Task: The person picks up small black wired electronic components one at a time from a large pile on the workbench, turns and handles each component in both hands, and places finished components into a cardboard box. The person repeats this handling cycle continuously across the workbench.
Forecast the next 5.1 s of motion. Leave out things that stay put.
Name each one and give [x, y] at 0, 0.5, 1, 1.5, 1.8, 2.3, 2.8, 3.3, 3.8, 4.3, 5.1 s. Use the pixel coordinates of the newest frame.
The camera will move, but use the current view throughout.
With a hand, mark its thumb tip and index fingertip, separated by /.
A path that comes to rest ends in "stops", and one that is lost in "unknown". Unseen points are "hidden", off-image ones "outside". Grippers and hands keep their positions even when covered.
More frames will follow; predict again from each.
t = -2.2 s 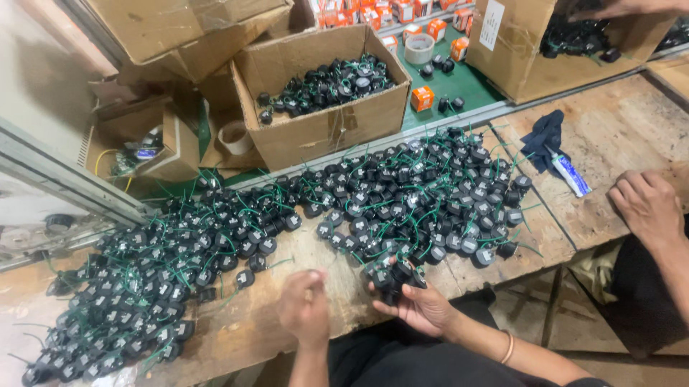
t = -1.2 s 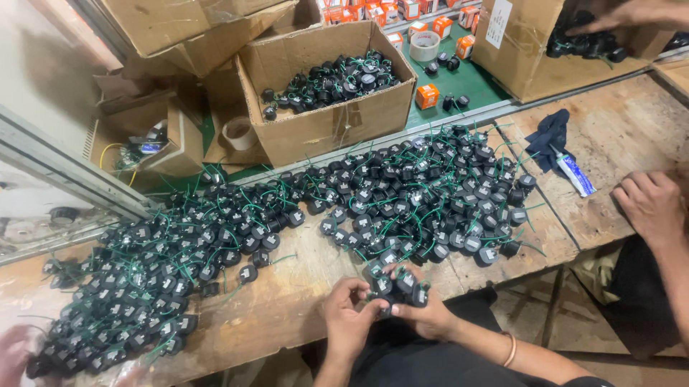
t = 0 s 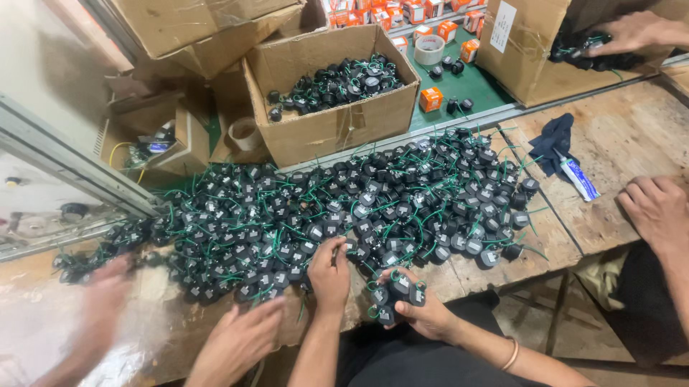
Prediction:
bunch of black wired components: [398, 292] [398, 285] [398, 283] [400, 285] [400, 286] [369, 103] hidden hidden hidden hidden hidden
black component with green wire: [342, 249] [346, 259] [380, 287] [384, 293] [385, 294] hidden hidden hidden hidden hidden hidden
black component with green wire: hidden hidden hidden hidden hidden hidden hidden hidden [370, 284] [395, 314] [398, 305]
left hand: [342, 246]/[341, 239] [340, 246]/[344, 241] [369, 276]/[379, 265] [382, 290]/[372, 284] [387, 287]/[380, 283] [314, 306]/[303, 297] [325, 312]/[312, 288] [340, 312]/[333, 302] [375, 280]/[357, 279] [389, 308]/[396, 298] [309, 272]/[311, 259]
right hand: [398, 306]/[386, 273] [410, 297]/[390, 259] [398, 294]/[389, 257] [393, 303]/[389, 261] [397, 305]/[385, 258] [388, 84]/[373, 83] [350, 223]/[347, 222] [389, 341]/[379, 333] [382, 321]/[376, 273] [401, 328]/[391, 307] [388, 314]/[380, 296]

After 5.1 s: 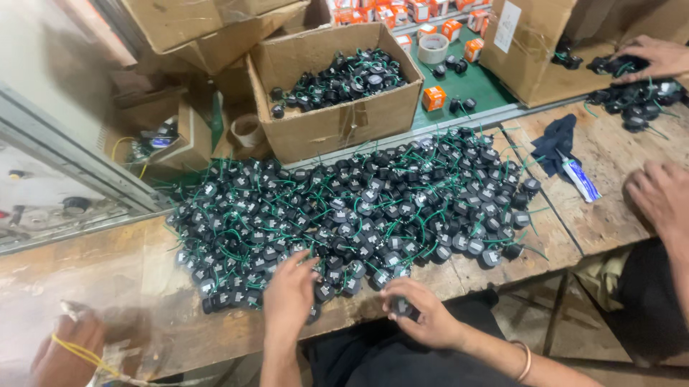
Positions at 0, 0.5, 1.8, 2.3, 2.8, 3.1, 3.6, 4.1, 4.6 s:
black component with green wire: hidden hidden hidden [374, 291] [394, 306] [418, 303] [416, 306] [413, 309] [417, 316]
black component with green wire: hidden hidden hidden hidden hidden hidden [287, 250] [394, 300] [396, 306]
left hand: [313, 271]/[315, 258] [303, 254]/[309, 243] [303, 262]/[301, 256] [359, 275]/[364, 274] [393, 293]/[379, 295] [306, 262]/[289, 248] [282, 245]/[280, 243] [381, 286]/[384, 284] [394, 295]/[379, 292]
right hand: [392, 315]/[385, 297] [398, 307]/[389, 286] [384, 326]/[372, 317] [385, 325]/[379, 278] [386, 313]/[389, 289] [391, 314]/[405, 297] [388, 321]/[403, 309] [388, 317]/[385, 284] [391, 317]/[390, 291]

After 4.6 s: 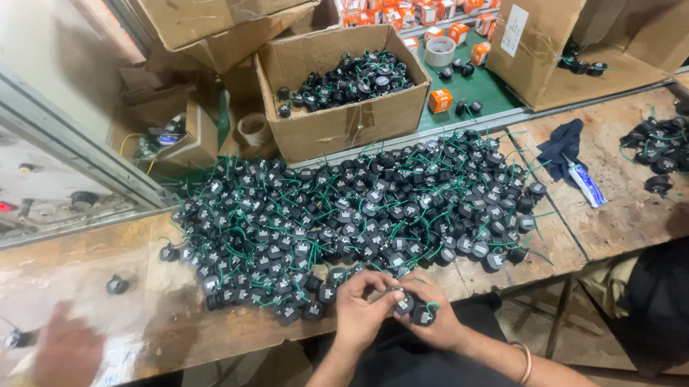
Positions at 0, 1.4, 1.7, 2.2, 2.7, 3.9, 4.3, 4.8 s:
black component with green wire: [424, 315] [438, 287] [436, 284] [427, 288] [430, 291] [437, 283] [422, 286] [434, 287]
black component with green wire: [404, 304] [421, 276] [419, 273] [410, 282] [414, 282] [422, 276] [407, 277] [420, 274]
black component with green wire: hidden hidden [288, 256] [392, 302] [382, 279] [406, 287] [403, 280] [400, 273]
left hand: [402, 294]/[387, 291] [306, 267]/[301, 260] [288, 258]/[290, 247] [386, 276]/[387, 269] [365, 283]/[356, 278] [247, 263]/[249, 255] [369, 274]/[378, 266] [384, 301]/[383, 293]
right hand: [398, 315]/[398, 290] [420, 291]/[415, 268] [419, 286]/[413, 263] [408, 297]/[402, 271] [409, 297]/[406, 274] [424, 286]/[413, 268] [403, 295]/[400, 263] [409, 294]/[414, 266]

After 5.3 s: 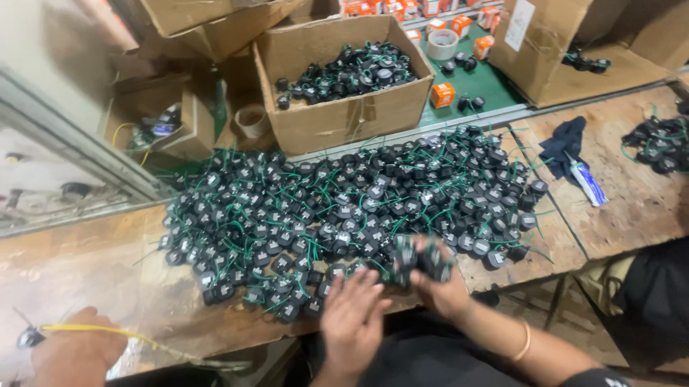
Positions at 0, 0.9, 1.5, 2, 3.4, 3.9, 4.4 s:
black component with green wire: hidden [287, 298] [386, 313] [389, 321] [420, 317] [430, 313] hidden
black component with green wire: hidden hidden hidden hidden [327, 301] [412, 309] [421, 317]
left hand: [375, 299]/[370, 291] [285, 303]/[271, 297] [375, 298]/[382, 293] [392, 315]/[375, 314] [336, 294]/[328, 286] [396, 312]/[395, 306] [270, 304]/[261, 303]
right hand: [411, 274]/[418, 246] [369, 193]/[362, 187] [387, 333]/[372, 292] [392, 329]/[384, 315] [410, 335]/[396, 293] [410, 323]/[403, 299] [409, 332]/[406, 307]

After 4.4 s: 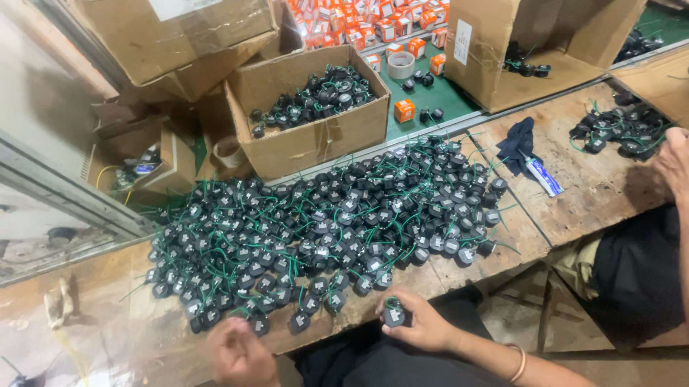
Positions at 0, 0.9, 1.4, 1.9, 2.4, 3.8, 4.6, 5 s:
black component with green wire: hidden [212, 336] [372, 336] [373, 338] [392, 331] [393, 325] hidden hidden
black component with green wire: hidden [256, 324] [256, 324] [256, 324] [258, 327] [373, 327] hidden hidden
left hand: [252, 319]/[244, 320] [217, 313]/[204, 316] [362, 319]/[365, 310] [356, 331]/[342, 332] [274, 326]/[262, 323] [368, 318]/[352, 314] [284, 305]/[282, 287] [269, 282]/[269, 268]
right hand: [384, 331]/[379, 308] [383, 336]/[372, 331] [372, 355]/[356, 323] [371, 354]/[368, 336] [374, 355]/[386, 337] [373, 345]/[375, 314] [311, 84]/[317, 58] [362, 324]/[342, 312]

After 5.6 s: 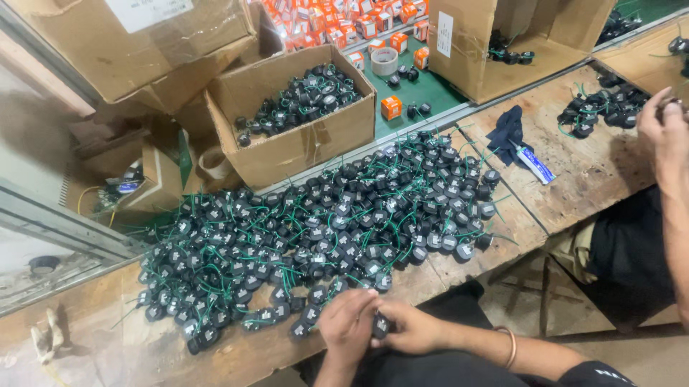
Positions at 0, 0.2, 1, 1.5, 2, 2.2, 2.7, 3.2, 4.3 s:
black component with green wire: [251, 321] [251, 321] [251, 321] [251, 321] [248, 327] [253, 335] [355, 334] [362, 344] hidden
black component with green wire: [300, 328] [300, 328] [300, 328] [300, 328] [300, 328] [300, 328] [300, 328] [300, 328] [367, 338]
left hand: [375, 299]/[371, 293] [376, 319]/[370, 303] [310, 336]/[299, 328] [283, 330]/[259, 324] [281, 330]/[271, 324] [260, 333]/[251, 327] [337, 315]/[340, 309] [360, 335]/[343, 336] [355, 325]/[360, 317]
right hand: [375, 343]/[363, 320] [376, 337]/[370, 317] [373, 336]/[374, 321] [372, 338]/[356, 317] [374, 339]/[363, 324] [374, 336]/[364, 321] [369, 359]/[350, 317] [369, 358]/[359, 339] [368, 358]/[350, 322]

